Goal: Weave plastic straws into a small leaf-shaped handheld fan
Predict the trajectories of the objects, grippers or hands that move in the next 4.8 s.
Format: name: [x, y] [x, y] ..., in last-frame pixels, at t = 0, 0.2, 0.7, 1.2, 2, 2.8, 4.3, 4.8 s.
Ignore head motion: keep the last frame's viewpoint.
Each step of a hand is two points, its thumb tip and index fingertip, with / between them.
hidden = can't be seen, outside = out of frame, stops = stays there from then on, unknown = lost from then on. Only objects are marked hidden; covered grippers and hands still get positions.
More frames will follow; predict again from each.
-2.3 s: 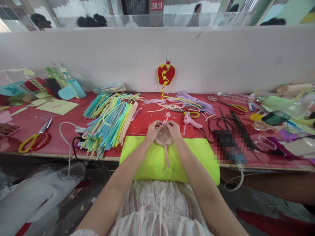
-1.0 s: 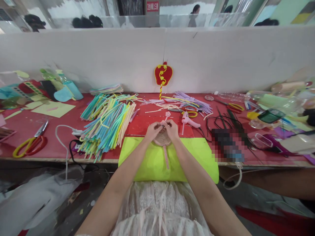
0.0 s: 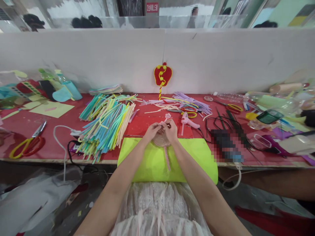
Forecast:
pink pipe cleaner with flower-shaped end: [165, 121] [165, 121] [166, 120] [165, 120] [164, 120] [163, 121] [160, 110] [158, 114]
left hand: [162, 126]/[162, 128] [162, 126]/[161, 128] [163, 126]/[162, 128] [161, 125]/[162, 127] [161, 125]/[162, 128] [161, 125]/[161, 127] [154, 118]/[156, 115] [155, 118]/[155, 119]

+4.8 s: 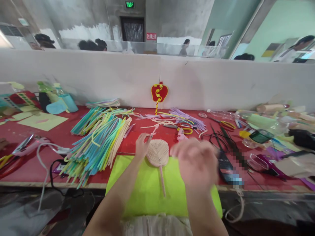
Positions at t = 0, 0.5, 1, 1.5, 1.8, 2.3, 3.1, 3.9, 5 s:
pink pipe cleaner with flower-shaped end: [154, 131] [156, 132] [156, 137] [156, 136] [154, 137] [155, 138] [154, 137] [154, 137] [156, 134]
left hand: [151, 136]/[151, 136] [154, 138]/[154, 139] [157, 141]/[156, 141] [155, 139]/[156, 141] [157, 142]/[156, 142] [158, 143]/[158, 143] [157, 143]/[157, 142] [157, 142]/[157, 142] [155, 139]/[155, 140]
right hand: [193, 141]/[179, 148] [162, 136]/[160, 137] [159, 138]/[158, 139] [160, 139]/[159, 138] [159, 139]/[159, 139] [162, 137]/[160, 141] [160, 141]/[158, 142] [158, 142]/[158, 141] [157, 141]/[156, 139]

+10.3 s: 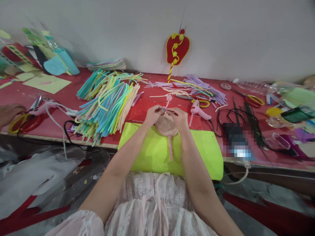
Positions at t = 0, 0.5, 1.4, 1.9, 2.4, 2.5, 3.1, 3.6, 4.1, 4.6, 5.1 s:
left hand: [166, 109]/[164, 112] [164, 109]/[164, 113] [165, 108]/[166, 109] [165, 109]/[165, 110] [166, 109]/[165, 110] [166, 109]/[165, 110] [166, 108]/[165, 110] [166, 108]/[165, 109] [166, 109]/[167, 110] [163, 105]/[164, 108] [159, 102]/[161, 104]
right hand: [169, 112]/[166, 110] [169, 111]/[166, 110] [170, 108]/[169, 111] [169, 110]/[167, 109] [169, 111]/[168, 110] [169, 111]/[168, 110] [168, 111]/[167, 109] [169, 110]/[167, 108] [173, 107]/[172, 107] [170, 111]/[168, 108] [170, 110]/[170, 106]

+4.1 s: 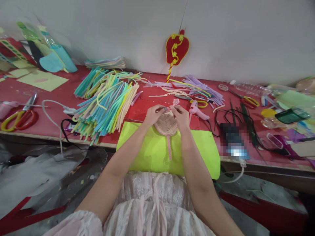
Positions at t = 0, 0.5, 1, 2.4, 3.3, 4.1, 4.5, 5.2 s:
pink pipe cleaner with flower-shaped end: [171, 107] [168, 110] [165, 106] [168, 108] [163, 105] [171, 105] [167, 107] [167, 107]
left hand: [165, 109]/[166, 109] [163, 105]/[163, 107] [158, 102]/[160, 104] [168, 112]/[169, 109] [158, 102]/[157, 102] [156, 106]/[154, 113] [160, 105]/[162, 102] [164, 110]/[165, 108]

